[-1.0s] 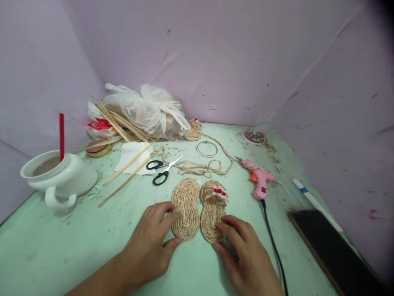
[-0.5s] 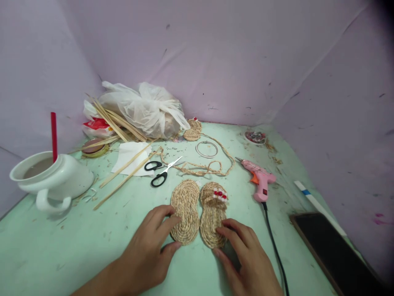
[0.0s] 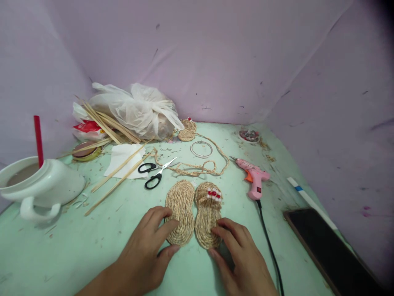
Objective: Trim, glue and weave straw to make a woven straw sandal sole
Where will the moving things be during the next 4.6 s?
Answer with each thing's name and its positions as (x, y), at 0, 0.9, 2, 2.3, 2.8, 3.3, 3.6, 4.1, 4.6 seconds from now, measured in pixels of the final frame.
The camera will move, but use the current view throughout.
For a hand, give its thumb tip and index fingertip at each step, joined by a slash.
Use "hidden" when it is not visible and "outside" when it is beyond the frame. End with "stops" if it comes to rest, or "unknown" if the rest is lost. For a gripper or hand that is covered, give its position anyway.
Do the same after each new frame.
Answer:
plain woven straw sole: (180, 213) (181, 215) (178, 213) (176, 214) (178, 231) (181, 233) (182, 230) stops
left hand: (171, 240)/(180, 226) (162, 230)/(174, 228) (166, 236)/(175, 236) (159, 222)/(166, 222) (149, 244)/(180, 224) (167, 240)/(184, 233) (166, 238)/(180, 234) (165, 236)/(178, 234) (166, 242)/(186, 231)
right hand: (218, 247)/(213, 232) (231, 248)/(221, 239) (193, 245)/(181, 231) (189, 231)/(187, 227) (214, 252)/(210, 245) (173, 257)/(170, 251) (175, 250)/(172, 257) (176, 250)/(173, 256) (174, 253)/(175, 258)

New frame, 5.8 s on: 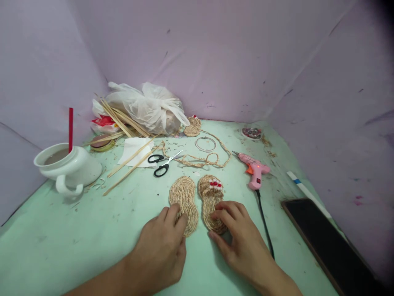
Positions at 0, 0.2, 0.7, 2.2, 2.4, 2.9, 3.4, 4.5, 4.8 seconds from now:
plain woven straw sole: (185, 205) (184, 205) (184, 201) (185, 201) (183, 202) (183, 202) (184, 199) (210, 155) (213, 164)
straw sandal with red and white beads: (211, 204) (211, 206) (210, 207) (210, 203) (210, 203) (209, 204) (209, 199) (222, 166) (228, 160)
left hand: (179, 240)/(187, 228) (175, 238)/(185, 222) (177, 232)/(186, 221) (176, 213)/(173, 189) (167, 207)/(168, 189) (160, 197)/(165, 195) (180, 199)/(170, 196) (204, 176)/(199, 147) (205, 177)/(210, 168)
right hand: (216, 230)/(210, 222) (214, 233)/(208, 230) (215, 234)/(210, 235) (214, 233)/(215, 213) (214, 232)/(217, 212) (236, 217)/(235, 213) (205, 208)/(221, 187) (225, 168)/(216, 156) (222, 172)/(214, 165)

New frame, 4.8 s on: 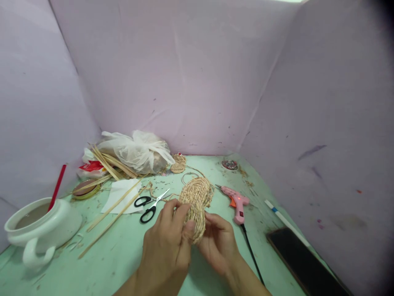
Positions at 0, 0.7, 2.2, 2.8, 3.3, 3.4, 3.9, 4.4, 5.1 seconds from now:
plain woven straw sole: (195, 207) (183, 222) (183, 221) (184, 219) hidden hidden hidden hidden (187, 281)
straw sandal with red and white beads: (208, 200) hidden (183, 203) (186, 203) (180, 256) (177, 252) (177, 252) (177, 252) (177, 229)
loose strand of straw twine: (192, 171) (192, 171) (192, 171) (192, 171) (192, 171) (192, 171) (195, 175) (232, 177) (236, 179)
left hand: (188, 222)/(192, 210) (181, 205)/(180, 199) (176, 215)/(179, 213) (170, 205)/(172, 194) (172, 235)/(171, 229) (164, 235)/(165, 225) (156, 233)/(159, 227) (156, 229)/(159, 226) (167, 211)/(166, 203)
right hand: (203, 214)/(195, 208) (190, 215)/(180, 213) (192, 224)/(181, 219) (194, 223)/(190, 232) (199, 239)/(194, 234) (204, 213)/(201, 208) (214, 168)/(209, 167) (242, 160)/(249, 165) (210, 254)/(203, 245)

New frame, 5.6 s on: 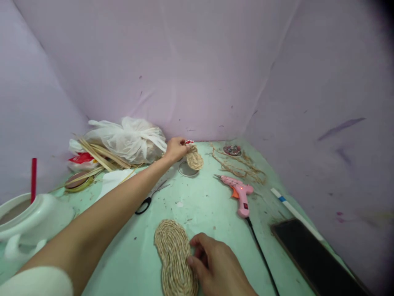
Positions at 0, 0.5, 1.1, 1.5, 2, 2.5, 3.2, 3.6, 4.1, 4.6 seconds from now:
plain woven straw sole: (175, 259) (175, 266) (169, 274) (169, 273) (167, 276) (164, 260) (161, 258) (162, 259) (164, 262) (179, 270)
straw sandal with red and white beads: (193, 156) (191, 159) (191, 159) (191, 159) (191, 159) (191, 157) (205, 207) (206, 214) stops
left hand: (191, 145)/(189, 144) (176, 192)/(177, 189) (164, 244)/(167, 234) (169, 246)/(169, 214) (174, 252)/(173, 242) (170, 248)/(171, 239) (164, 240)/(167, 233) (165, 238)/(167, 228) (174, 241)/(174, 239) (147, 220)/(140, 202)
right hand: (194, 263)/(189, 253) (190, 275)/(195, 275) (181, 255)/(180, 247) (177, 258)/(182, 252) (177, 261)/(180, 252) (195, 167)/(204, 159) (204, 220)/(218, 198) (209, 234)/(215, 216) (184, 255)/(186, 240) (186, 251)/(190, 241)

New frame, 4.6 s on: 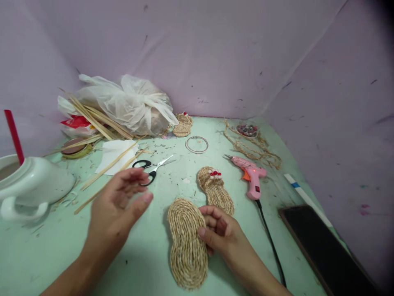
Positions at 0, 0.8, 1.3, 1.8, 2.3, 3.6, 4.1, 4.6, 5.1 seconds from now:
plain woven straw sole: (188, 243) (181, 257) (183, 262) (183, 263) (183, 272) (184, 267) (184, 268) (184, 268) (176, 220)
left hand: (155, 194)/(146, 175) (190, 232)/(185, 226) (194, 236)/(187, 230) (193, 237)/(186, 232) (194, 246)/(189, 237) (194, 244)/(190, 238) (192, 251)/(193, 240) (190, 243)/(191, 235) (173, 201)/(167, 184)
right hand: (197, 227)/(198, 216) (198, 238)/(199, 222) (198, 233)/(199, 219) (197, 232)/(200, 217) (198, 244)/(197, 222) (199, 239)/(198, 222) (202, 242)/(197, 221) (200, 237)/(199, 217) (206, 241)/(204, 210)

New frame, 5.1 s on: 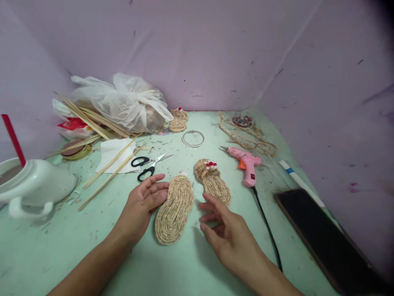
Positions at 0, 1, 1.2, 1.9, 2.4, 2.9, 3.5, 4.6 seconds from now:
plain woven straw sole: (174, 209) (162, 197) (160, 194) (153, 189) (182, 213) (183, 208) (179, 196) (178, 196)
straw sandal with red and white beads: (212, 183) (206, 189) (206, 189) (207, 189) (207, 187) (206, 187) (205, 193) (206, 194)
left hand: (170, 192)/(164, 178) (160, 219)/(158, 183) (161, 210)/(155, 180) (157, 211)/(157, 195) (165, 212)/(165, 214) (181, 240)/(190, 225) (183, 223)/(184, 211) (170, 188)/(174, 180)
right hand: (204, 227)/(201, 199) (214, 215)/(212, 202) (214, 214)/(212, 202) (214, 213)/(211, 202) (215, 213)/(213, 203) (209, 211)/(204, 197) (210, 219)/(204, 208) (206, 219)/(207, 207)

